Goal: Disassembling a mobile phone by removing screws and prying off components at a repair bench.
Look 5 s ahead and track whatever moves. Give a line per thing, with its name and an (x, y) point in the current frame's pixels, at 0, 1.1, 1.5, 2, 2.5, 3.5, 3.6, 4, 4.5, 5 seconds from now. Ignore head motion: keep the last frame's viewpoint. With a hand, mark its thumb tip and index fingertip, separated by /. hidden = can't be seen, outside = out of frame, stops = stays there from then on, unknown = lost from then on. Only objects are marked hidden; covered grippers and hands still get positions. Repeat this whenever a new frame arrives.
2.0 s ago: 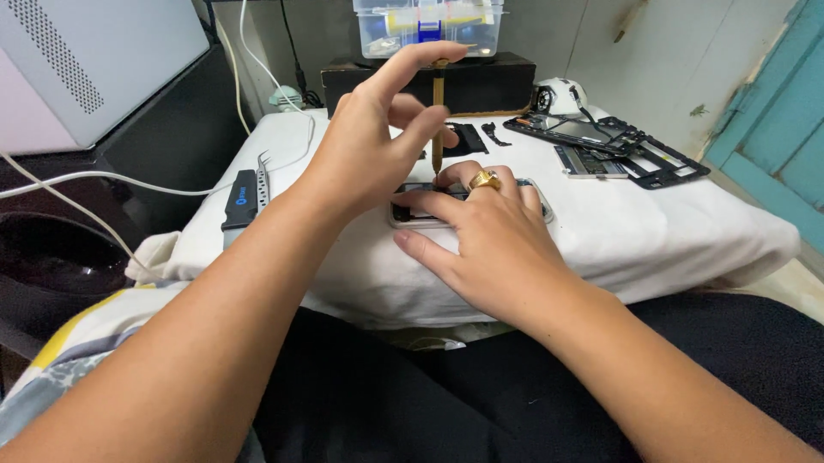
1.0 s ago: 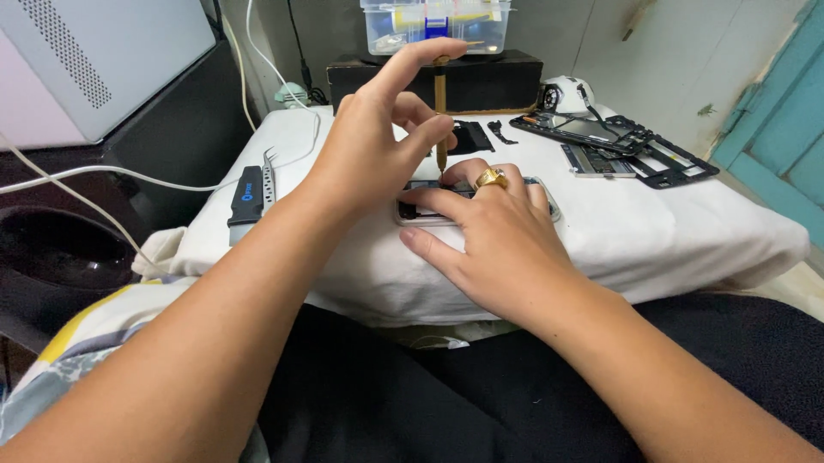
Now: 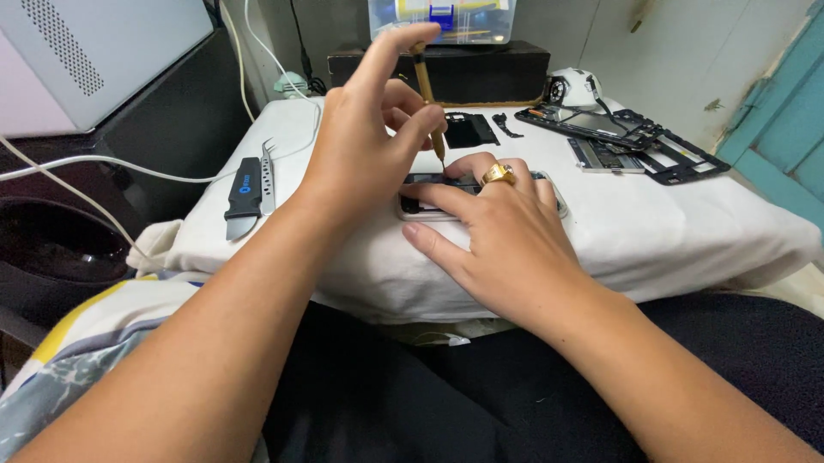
gold precision screwdriver: (429, 103) (357, 82) (331, 65) (297, 44) (293, 38) (293, 40) (304, 39) (392, 124) (399, 113) (407, 126)
black charging coil cover plate: (470, 130) (470, 130) (470, 130) (470, 130) (470, 130) (459, 122) (468, 91) (468, 146) (460, 168) (455, 188)
left hand: (435, 117)/(438, 38) (365, 87)/(346, 28) (275, 85)/(319, 58) (295, 78)/(334, 68) (296, 75)/(335, 69) (300, 73)/(340, 67) (304, 91)/(350, 70) (449, 161)/(438, 156) (436, 195)/(419, 157) (431, 212)/(421, 163)
right hand: (406, 231)/(404, 199) (435, 233)/(448, 161) (453, 227)/(479, 154) (509, 175)/(510, 186) (509, 235)/(493, 133) (450, 132)/(474, 70) (471, 99)/(484, 58) (486, 140)/(473, 138) (529, 191)/(508, 130) (529, 191)/(513, 166)

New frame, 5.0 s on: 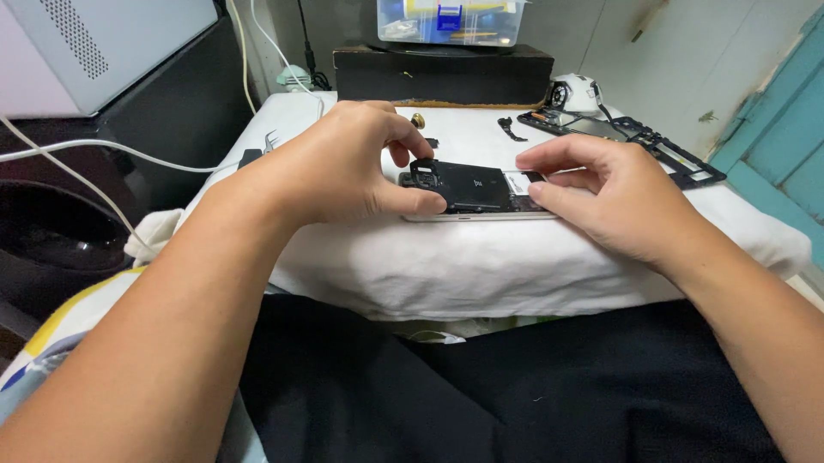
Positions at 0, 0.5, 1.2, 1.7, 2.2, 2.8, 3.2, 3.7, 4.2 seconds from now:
gold precision screwdriver: (417, 122) (419, 130) (419, 134) (417, 136) (422, 137) (423, 135) (413, 133) (400, 130) hidden
opened silver smartphone: (482, 201) (481, 200) (481, 201) (484, 202) (482, 202) (484, 200) (485, 200) (480, 200) (450, 202)
black charging coil cover plate: (462, 186) (465, 190) (466, 191) (468, 191) (469, 190) (470, 190) (470, 191) (459, 198) (442, 202)
left hand: (440, 209)/(429, 160) (440, 214)/(430, 166) (446, 215)/(429, 169) (453, 216)/(428, 171) (458, 202)/(425, 170) (462, 196)/(427, 166) (459, 198)/(424, 175) (420, 175)/(418, 178) (419, 175)/(416, 185)
right hand: (535, 191)/(519, 167) (517, 190)/(505, 169) (511, 202)/(505, 170) (513, 198)/(509, 179) (521, 198)/(507, 180) (521, 198)/(508, 178) (501, 206)/(496, 177) (493, 208)/(448, 191) (448, 224)/(439, 207)

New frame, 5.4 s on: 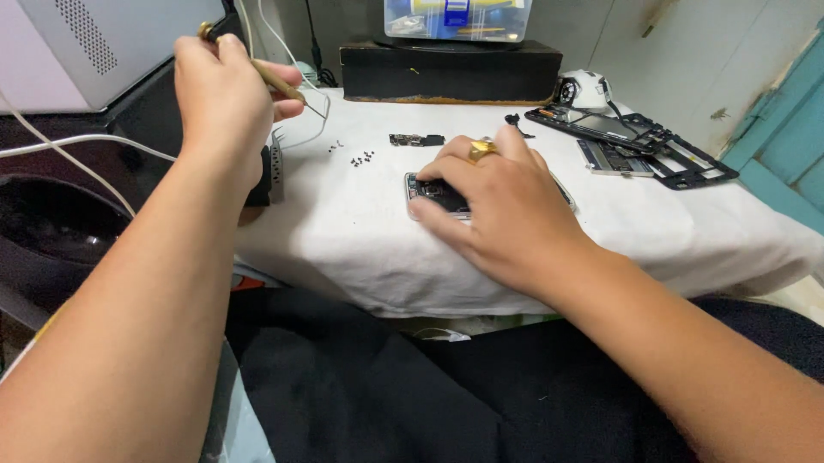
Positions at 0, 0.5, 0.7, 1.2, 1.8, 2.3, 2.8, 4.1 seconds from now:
gold precision screwdriver: (268, 77) (276, 82) (280, 84) (280, 83) (381, 111) (391, 121) (390, 123) (397, 114)
left hand: (222, 44)/(239, 53) (293, 94)/(260, 77) (298, 96)/(265, 77) (293, 94)/(265, 76) (392, 125)/(360, 73) (397, 131)/(374, 82) (398, 131)/(373, 83) (401, 118)/(386, 66)
right hand: (411, 204)/(419, 180) (428, 189)/(419, 181) (430, 188)/(418, 181) (428, 189)/(417, 179) (422, 204)/(418, 178) stops

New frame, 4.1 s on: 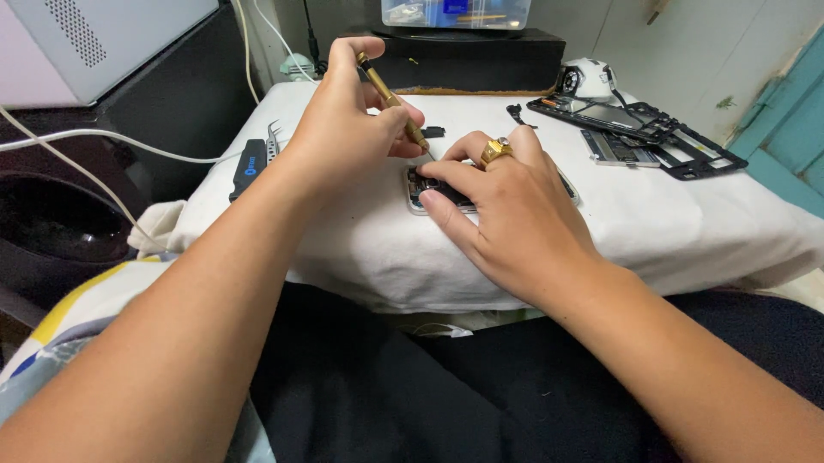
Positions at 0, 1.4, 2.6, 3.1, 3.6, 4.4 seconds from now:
gold precision screwdriver: (394, 105) (444, 86) (299, 36) (291, 40) (311, 68) (400, 59)
small curved black plastic bracket: (518, 114) (518, 114) (518, 114) (511, 113) (502, 60) (433, 66)
left hand: (399, 110)/(383, 56) (440, 99)/(482, 15) (287, 13)/(259, 1) (277, 19)/outside (280, 55)/(329, 19) (422, 77)/(425, 116)
right hand: (426, 198)/(418, 174) (427, 198)/(419, 176) (499, 135)/(508, 120) (536, 132)/(554, 136) (556, 68)/(552, 85) (429, 119)/(465, 43)

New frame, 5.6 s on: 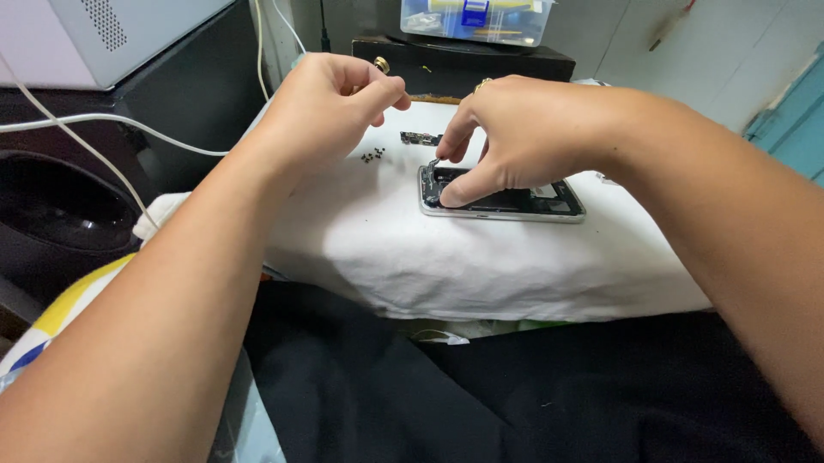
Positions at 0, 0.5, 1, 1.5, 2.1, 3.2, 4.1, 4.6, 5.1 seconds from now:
gold precision screwdriver: (380, 67) (385, 76) (385, 138) (390, 144) hidden hidden (493, 101) (491, 95) (490, 90)
opened silver smartphone: (501, 198) (501, 198) (501, 198) (501, 198) (511, 204) (532, 187) (522, 221) (520, 217) (528, 212)
black charging coil cover plate: (498, 199) (498, 199) (498, 199) (498, 199) (507, 208) (531, 170) (529, 204) (526, 201) (531, 196)
small curved black plastic bracket: (430, 184) (432, 186) (432, 190) (433, 190) (435, 185) (511, 103) (505, 120) (503, 114) (543, 106)
left hand: (400, 81)/(408, 115) (405, 102)/(409, 127) (431, 176)/(419, 176) (431, 181)/(419, 179) (439, 171)/(413, 195) (479, 114)/(483, 135) (486, 130)/(498, 142) (484, 124)/(490, 136) (485, 128)/(484, 139)
right hand: (450, 204)/(449, 164) (448, 208)/(443, 170) (447, 211)/(439, 177) (447, 213)/(438, 171) (447, 220)/(439, 169) (558, 91)/(545, 111) (506, 118)/(521, 152) (502, 112)/(515, 147) (495, 114)/(509, 144)

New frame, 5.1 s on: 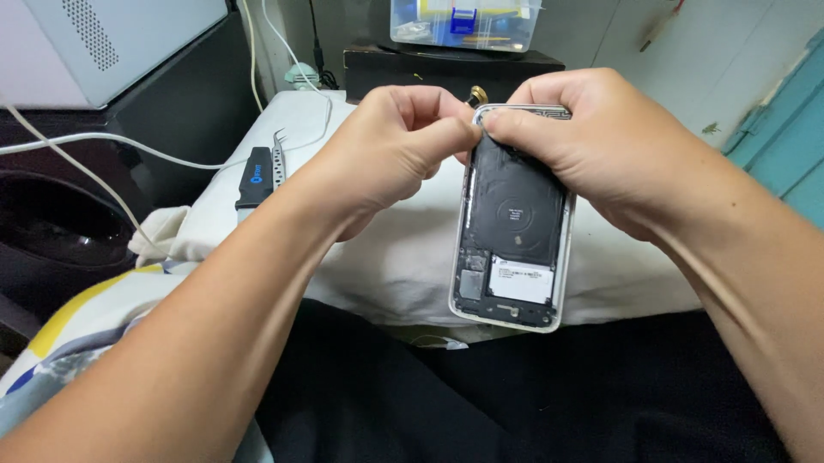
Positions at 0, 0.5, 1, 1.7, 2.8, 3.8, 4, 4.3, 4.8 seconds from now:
gold precision screwdriver: (475, 98) (360, 21) (277, 89) (352, 93) (381, 106) (395, 93) (392, 98) (412, 105) (427, 108)
opened silver smartphone: (516, 217) (527, 189) (520, 203) (447, 201) (448, 201) (480, 203) stops
black charging coil cover plate: (518, 202) (529, 173) (501, 192) (472, 194) stops
small curved black plastic bracket: (528, 112) (527, 111) (445, 169) (412, 188) stops
left hand: (472, 135)/(471, 146) (357, 80)/(402, 38) (273, 76)/(254, 45) (345, 72)/(329, 45) (382, 84)/(368, 61) (420, 76)/(376, 29) (411, 86)/(373, 41) (432, 93)/(399, 46) (449, 108)/(420, 54)
right hand: (481, 121)/(496, 150) (540, 101)/(520, 129) (438, 146)/(475, 154) (413, 175)/(418, 144) (416, 163)/(437, 170) (499, 235)/(496, 173) (503, 227)/(501, 170) stops

